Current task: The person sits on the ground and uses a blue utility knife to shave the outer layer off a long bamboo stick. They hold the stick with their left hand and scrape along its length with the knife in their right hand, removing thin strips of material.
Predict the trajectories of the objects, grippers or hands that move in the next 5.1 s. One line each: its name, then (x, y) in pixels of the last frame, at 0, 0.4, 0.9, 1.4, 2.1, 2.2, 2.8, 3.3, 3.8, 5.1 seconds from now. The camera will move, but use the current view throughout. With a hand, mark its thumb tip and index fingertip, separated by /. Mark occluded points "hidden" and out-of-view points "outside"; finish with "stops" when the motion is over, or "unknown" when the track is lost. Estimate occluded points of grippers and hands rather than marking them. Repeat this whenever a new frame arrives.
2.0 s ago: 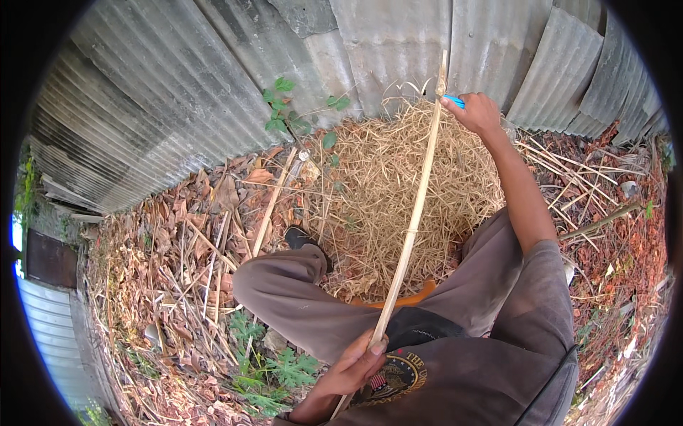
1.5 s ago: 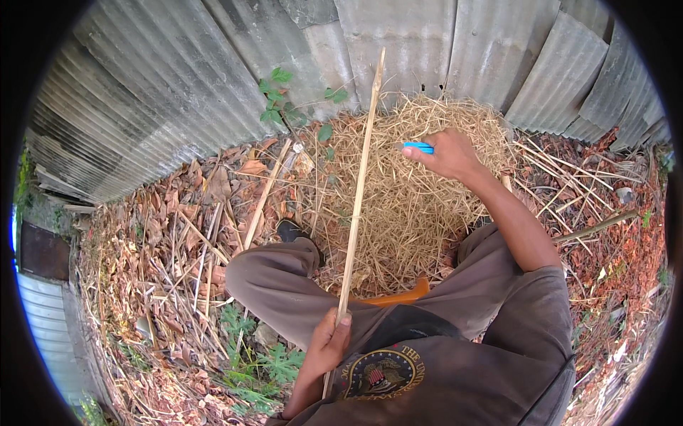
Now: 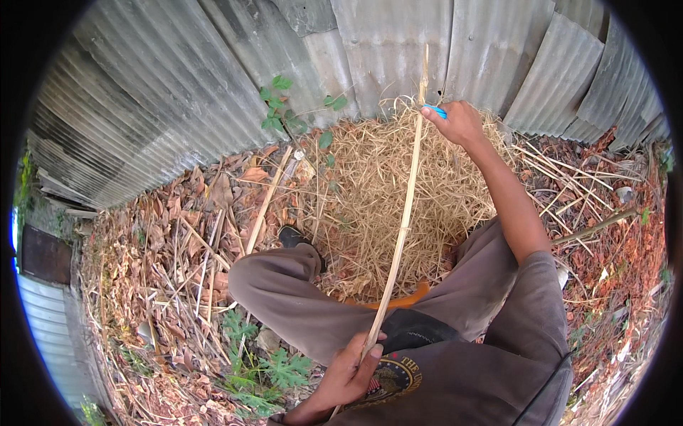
long bamboo stick: (406, 224) (401, 236) (363, 213) (387, 212) (364, 215) (367, 216) (407, 227) (349, 227) (364, 215) (351, 228)
blue utility knife: (440, 112) (484, 112) (392, 175) (420, 118) (391, 163) (397, 142) (456, 105) (419, 155) (395, 168) (418, 150)
left hand: (378, 349)/(381, 335) (352, 353)/(350, 337) (352, 312)/(358, 294) (360, 332)/(359, 307) (358, 318)/(345, 292) (361, 324)/(350, 297) (366, 351)/(363, 325) (337, 330)/(339, 304) (344, 329)/(349, 299) (341, 320)/(341, 295)
right hand: (419, 110)/(442, 123) (467, 107)/(492, 120) (371, 192)/(404, 188) (399, 120)/(430, 138) (372, 179)/(407, 167) (377, 153)/(413, 154) (435, 102)/(461, 119) (397, 161)/(428, 173) (374, 174)/(410, 176) (396, 155)/(425, 167)

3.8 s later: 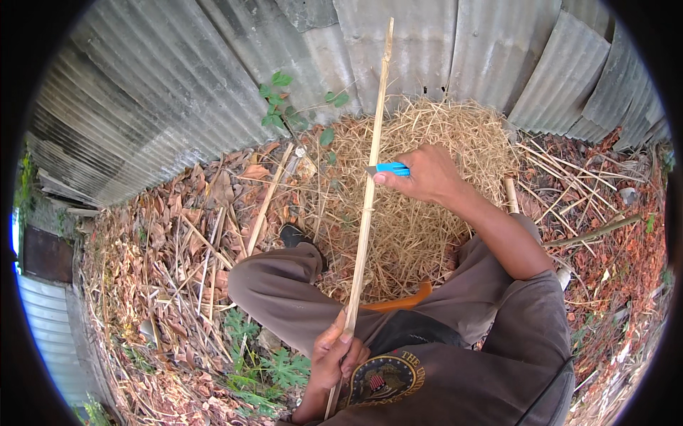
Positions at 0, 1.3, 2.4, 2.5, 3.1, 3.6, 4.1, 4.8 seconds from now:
long bamboo stick: (366, 218) (353, 230) (393, 217) (393, 217) (408, 223) (391, 222) (399, 232) (413, 223)
blue utility knife: (398, 169) (422, 150) (437, 109) (438, 109) (457, 107) (436, 137) (452, 118) (462, 111)
left hand: (346, 334)/(351, 303) (343, 323)/(343, 298) (354, 331)/(367, 301) (353, 333)/(367, 303) (361, 351)/(370, 322) (353, 345)/(366, 316) (354, 354)/(368, 323) (362, 360)/(367, 330)
right hand: (376, 175)/(414, 177) (400, 155)/(429, 167) (406, 109)/(439, 136) (407, 109)/(439, 136) (438, 107)/(465, 117) (419, 130)/(450, 151) (427, 122)/(454, 149) (446, 114)/(469, 118)

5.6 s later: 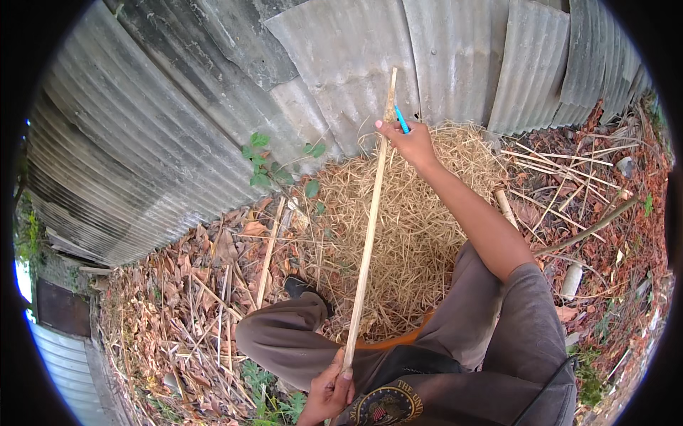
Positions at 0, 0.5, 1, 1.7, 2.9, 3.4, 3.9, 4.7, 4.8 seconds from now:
long bamboo stick: (369, 240) (363, 242) (331, 271) (117, 183) (364, 186) (419, 246) (333, 244) (374, 252) (380, 245)
blue utility knife: (402, 121) (377, 128) (364, 215) (380, 164) (490, 112) (509, 125) (384, 311) (409, 220) (417, 185)
left hand: (346, 373)/(340, 346) (349, 373)/(340, 348) (340, 369)/(330, 347) (113, 178)/(126, 161) (274, 279)/(257, 262) (338, 356)/(335, 367) (343, 363)/(351, 347) (352, 372)/(345, 353) (354, 372)/(347, 353)
right hand: (380, 122)/(393, 139) (380, 132)/(383, 130) (370, 198)/(373, 197) (368, 171)/(374, 160) (481, 87)/(466, 99) (504, 100)/(488, 109) (360, 334)/(391, 302) (382, 238)/(427, 214) (392, 199)/(435, 182)

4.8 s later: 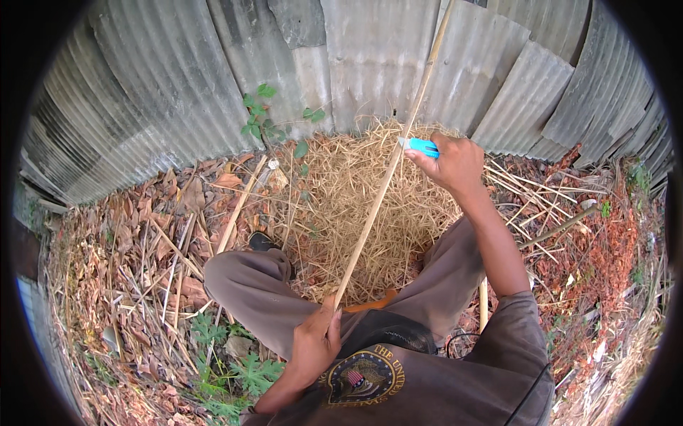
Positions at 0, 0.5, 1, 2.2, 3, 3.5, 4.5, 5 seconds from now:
long bamboo stick: (384, 190) (399, 183) (415, 194) (374, 161) (371, 193) (374, 193) (348, 185) (359, 187)
blue utility knife: (426, 147) (459, 100) (489, 128) (390, 191) (397, 180) (427, 109) (366, 207) (396, 102)
left hand: (337, 316)/(333, 294) (338, 312)/(337, 295) (341, 312)/(346, 304) (355, 206)/(365, 201) (356, 270)/(362, 256) (354, 293)/(353, 275) (336, 275)/(349, 260) (345, 291)/(354, 275)
right hand: (406, 150)/(438, 151) (451, 98)/(479, 99) (475, 115)/(480, 136) (373, 206)/(404, 188) (378, 189)/(410, 184) (413, 119)/(445, 116) (350, 233)/(388, 201) (380, 113)/(412, 102)

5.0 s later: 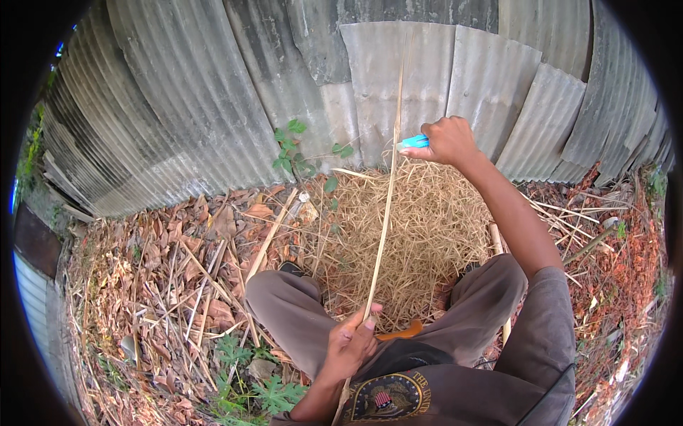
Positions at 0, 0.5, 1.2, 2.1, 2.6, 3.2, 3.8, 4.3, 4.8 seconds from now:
long bamboo stick: (385, 226) (360, 226) (373, 238) (375, 243) (395, 256) (397, 259) (379, 267) (373, 256) (382, 248)
blue utility knife: (418, 142) (489, 152) (390, 258) (405, 205) (432, 186) (450, 169) (409, 221) (401, 209) (417, 167)
left hand: (370, 321)/(379, 307) (345, 330)/(356, 315) (362, 326)/(367, 308) (363, 338)/(370, 323) (366, 350)/(370, 335) (360, 348)/(383, 342) (354, 341)/(368, 327) (350, 342)/(371, 336) (359, 341)/(370, 330)
right hand: (404, 153)/(433, 140) (470, 144)/(491, 170) (373, 270)/(408, 248) (392, 216)/(426, 215) (405, 207)/(439, 216) (424, 173)/(451, 189) (383, 245)/(419, 239) (380, 229)/(417, 219) (405, 176)/(437, 162)

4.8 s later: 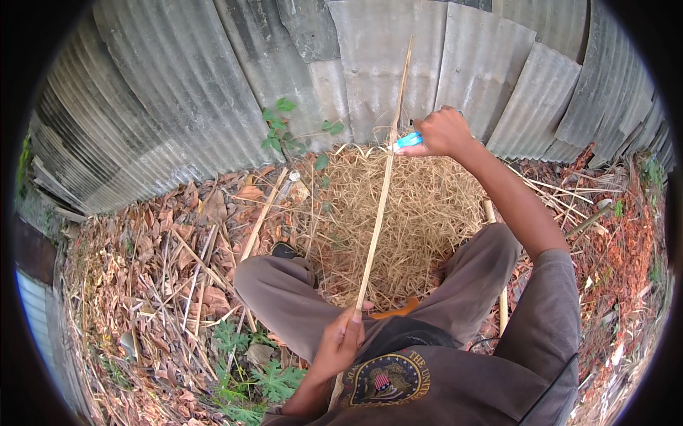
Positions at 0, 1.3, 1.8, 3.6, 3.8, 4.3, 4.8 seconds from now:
long bamboo stick: (379, 222) (389, 231) (375, 223) (360, 227) (361, 237) (374, 234) (377, 221)
blue utility knife: (412, 140) (423, 153) (405, 125) (383, 253) (386, 232) (410, 158) (413, 132)
left hand: (358, 319)/(369, 308) (358, 314)/(372, 333) (353, 309)/(365, 326) (343, 310)/(355, 325) (343, 315)/(356, 330) (352, 323)/(363, 338) (358, 316)/(367, 332)
right hand: (401, 148)/(433, 135) (402, 168)/(432, 161) (394, 143)/(421, 123) (366, 272)/(401, 248) (363, 261)/(400, 237) (387, 173)/(419, 166) (397, 145)/(424, 132)

